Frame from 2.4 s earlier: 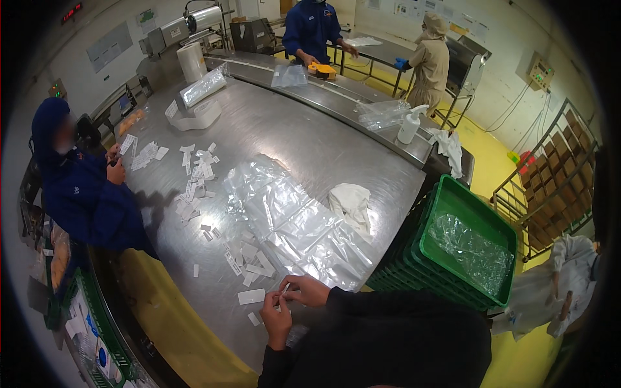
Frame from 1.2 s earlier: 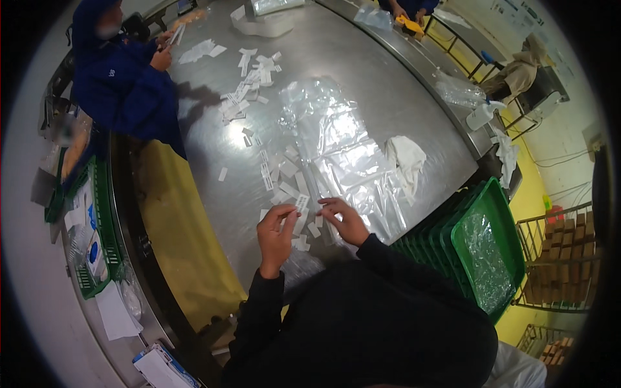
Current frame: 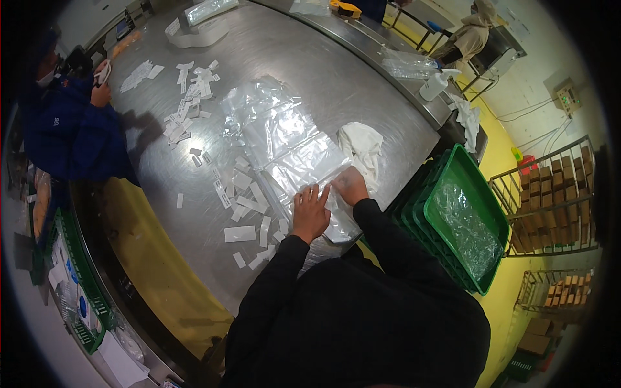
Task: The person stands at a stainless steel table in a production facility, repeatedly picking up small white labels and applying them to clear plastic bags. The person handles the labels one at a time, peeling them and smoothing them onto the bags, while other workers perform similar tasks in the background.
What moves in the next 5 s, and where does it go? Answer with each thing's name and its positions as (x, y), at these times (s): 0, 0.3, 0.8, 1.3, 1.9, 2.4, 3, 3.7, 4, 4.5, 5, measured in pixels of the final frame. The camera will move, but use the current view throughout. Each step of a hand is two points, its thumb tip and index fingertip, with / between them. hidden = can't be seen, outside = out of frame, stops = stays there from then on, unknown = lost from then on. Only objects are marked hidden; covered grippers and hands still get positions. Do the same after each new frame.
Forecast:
small white printed label: hidden hidden hidden hidden hidden (275, 195) (286, 209) (296, 215) (290, 214) (240, 234) (234, 233)
clear plastic bag: (328, 206) (334, 200) (338, 170) (268, 117) stops
left hand: (325, 209)/(327, 185) (334, 216)/(333, 193) (307, 169)/(311, 174) (205, 180)/(201, 179) (216, 162)/(213, 151) (277, 186)/(275, 178) (285, 214)/(281, 206) (293, 224)/(290, 216) (288, 223)/(283, 216) (240, 234)/(241, 233) (234, 248)/(232, 242)
right hand: (333, 182)/(340, 178) (346, 177)/(355, 172) (387, 175)/(394, 170) (374, 183)/(379, 175) (360, 183)/(364, 173) (300, 197)/(297, 193) (289, 200)/(287, 204) (302, 206)/(300, 209) (293, 210)/(294, 213) (281, 213)/(283, 215) (272, 215)/(272, 217)

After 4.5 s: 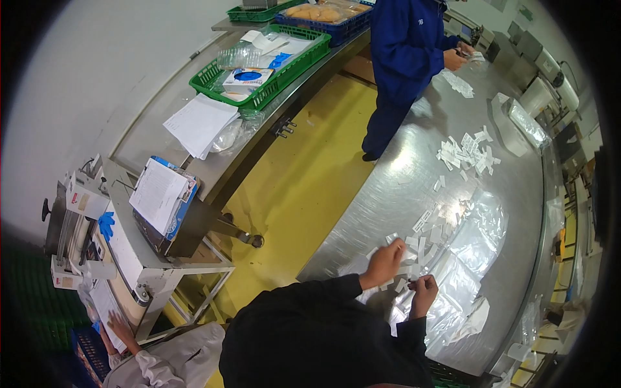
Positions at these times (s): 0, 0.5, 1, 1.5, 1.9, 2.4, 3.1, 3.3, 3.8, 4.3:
small white printed label: (402, 251) (418, 253) (422, 301) hidden hidden hidden hidden hidden hidden hidden
small white printed label: hidden (422, 221) (422, 221) (422, 221) (422, 221) (422, 221) (424, 213) (425, 211) (424, 268) (417, 271)
clear plastic bag: (434, 315) (434, 315) (434, 315) (434, 315) (426, 317) (462, 302) (480, 233) stops
left hand: (402, 251)/(401, 251) (405, 256)/(411, 253) (419, 307)/(429, 300) (421, 318)/(443, 303) (420, 319)/(440, 308) (454, 285)/(455, 291) (422, 227)/(428, 217) (425, 219)/(426, 214) (416, 274)/(422, 261) (410, 277)/(419, 260)
right hand: (419, 279)/(417, 281) (428, 276)/(423, 276) (448, 318)/(447, 318) (438, 308)/(439, 311) (444, 314)/(450, 317) (477, 346)/(481, 347) (477, 309)/(482, 305) (473, 296)/(477, 291) (423, 270)/(424, 266) (416, 276)/(415, 273)

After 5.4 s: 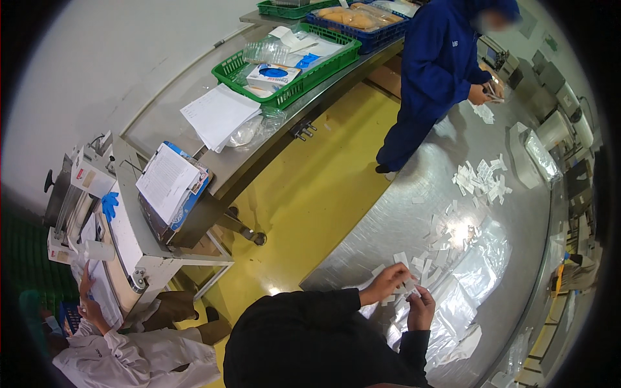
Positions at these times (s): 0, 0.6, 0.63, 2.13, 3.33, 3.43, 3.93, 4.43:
small white printed label: (411, 282) (422, 279) (422, 281) (428, 323) hidden hidden hidden hidden
clear plastic bag: (437, 332) (437, 332) (437, 332) (437, 332) (414, 334) (415, 339) (493, 260) (486, 260)
left hand: (406, 273)/(407, 274) (415, 285)/(420, 278) (416, 289)/(422, 280) (417, 318)/(419, 316) (414, 331)/(429, 329) (416, 330)/(429, 328) (479, 220)/(477, 223) (436, 233)/(446, 224)
right hand: (413, 297)/(414, 286) (421, 287)/(418, 283) (421, 287)/(418, 285) (426, 328)/(426, 326) (444, 330)/(447, 335) (452, 344)/(454, 345) (445, 372)/(446, 372) (454, 344)/(457, 343)

